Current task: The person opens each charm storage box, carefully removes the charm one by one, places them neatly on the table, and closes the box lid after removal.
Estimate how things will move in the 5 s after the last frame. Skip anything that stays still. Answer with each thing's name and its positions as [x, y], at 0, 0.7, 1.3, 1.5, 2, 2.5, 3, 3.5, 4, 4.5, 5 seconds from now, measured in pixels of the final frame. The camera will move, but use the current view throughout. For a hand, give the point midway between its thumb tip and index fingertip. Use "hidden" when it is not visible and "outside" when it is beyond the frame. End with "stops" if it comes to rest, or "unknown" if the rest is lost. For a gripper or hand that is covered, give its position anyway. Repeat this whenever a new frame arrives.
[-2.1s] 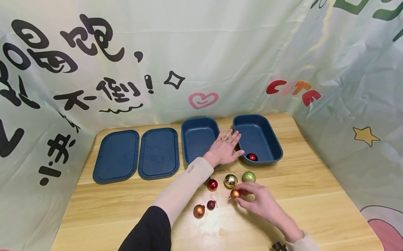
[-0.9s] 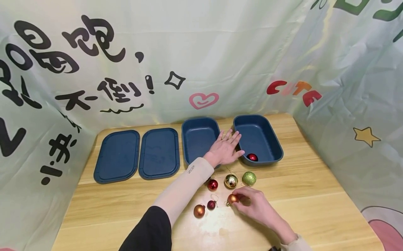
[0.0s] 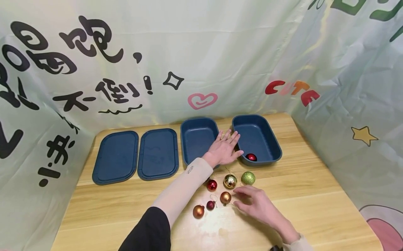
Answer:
large red bauble: [251, 158] [251, 158] [251, 158] [251, 158] [251, 158] [251, 158] [249, 155] [248, 153] [247, 150] [252, 150] [254, 151]
right hand: [238, 199] [254, 171] [259, 160] [261, 157] [262, 156] [259, 155] [256, 156] [252, 154] [251, 151] [257, 151] [259, 153]

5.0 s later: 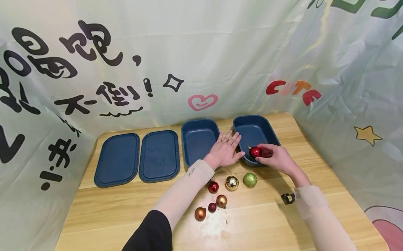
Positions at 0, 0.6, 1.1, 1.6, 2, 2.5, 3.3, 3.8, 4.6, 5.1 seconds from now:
large red bauble: [256, 152] [256, 155] [255, 160] [253, 169] [252, 178] [251, 191] [250, 198] [256, 197] stops
right hand: [260, 154] [261, 157] [261, 162] [258, 171] [257, 179] [255, 193] [255, 201] [261, 199] stops

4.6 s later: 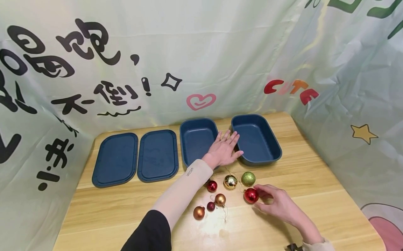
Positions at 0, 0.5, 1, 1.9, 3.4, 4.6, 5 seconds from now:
copper bauble: [220, 199] [220, 199] [220, 199] [220, 199] [220, 200] [231, 202] [230, 202]
right hand: [258, 198] [258, 197] [260, 195] [247, 195] [223, 201] [233, 203] [233, 203]

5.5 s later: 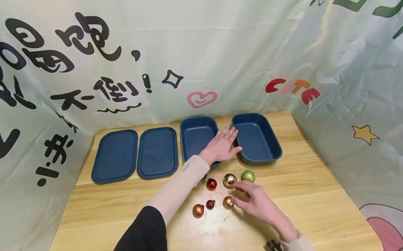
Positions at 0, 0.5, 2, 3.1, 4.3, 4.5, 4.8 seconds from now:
left hand: [243, 139] [218, 128] [109, 156] [93, 173] [92, 164] [92, 163] [91, 158]
right hand: [235, 194] [235, 166] [224, 138] stops

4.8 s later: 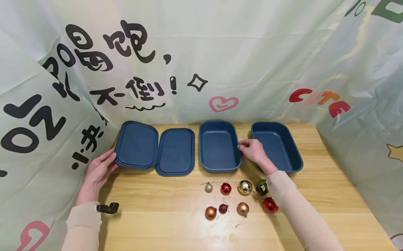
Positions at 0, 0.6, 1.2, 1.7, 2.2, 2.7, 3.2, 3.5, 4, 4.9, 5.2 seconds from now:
blue box lid: [137, 144] [139, 142] [150, 141] [160, 141] [173, 140] [182, 139] [186, 140] [187, 139] stops
left hand: [118, 150] [122, 147] [134, 146] [145, 146] [160, 144] [171, 143] [176, 145] [178, 145] [181, 146] [186, 147] [188, 146]
right hand: [242, 145] [243, 145] [242, 145] [242, 145] [242, 145] [243, 145] [236, 133] [214, 126] [189, 122] stops

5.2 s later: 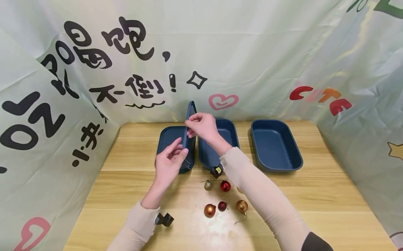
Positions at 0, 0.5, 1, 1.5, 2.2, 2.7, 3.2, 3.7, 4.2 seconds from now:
blue box lid: [190, 137] [194, 136] [195, 135] [202, 135] [212, 136] [214, 138] [217, 141] [219, 143] [219, 144]
left hand: [187, 144] [189, 140] [197, 144] [188, 141] [195, 137] [198, 138] [201, 140] [204, 142] [204, 143]
right hand: [189, 122] [195, 122] [197, 121] [218, 123] [236, 129] [237, 131] [238, 134] stops

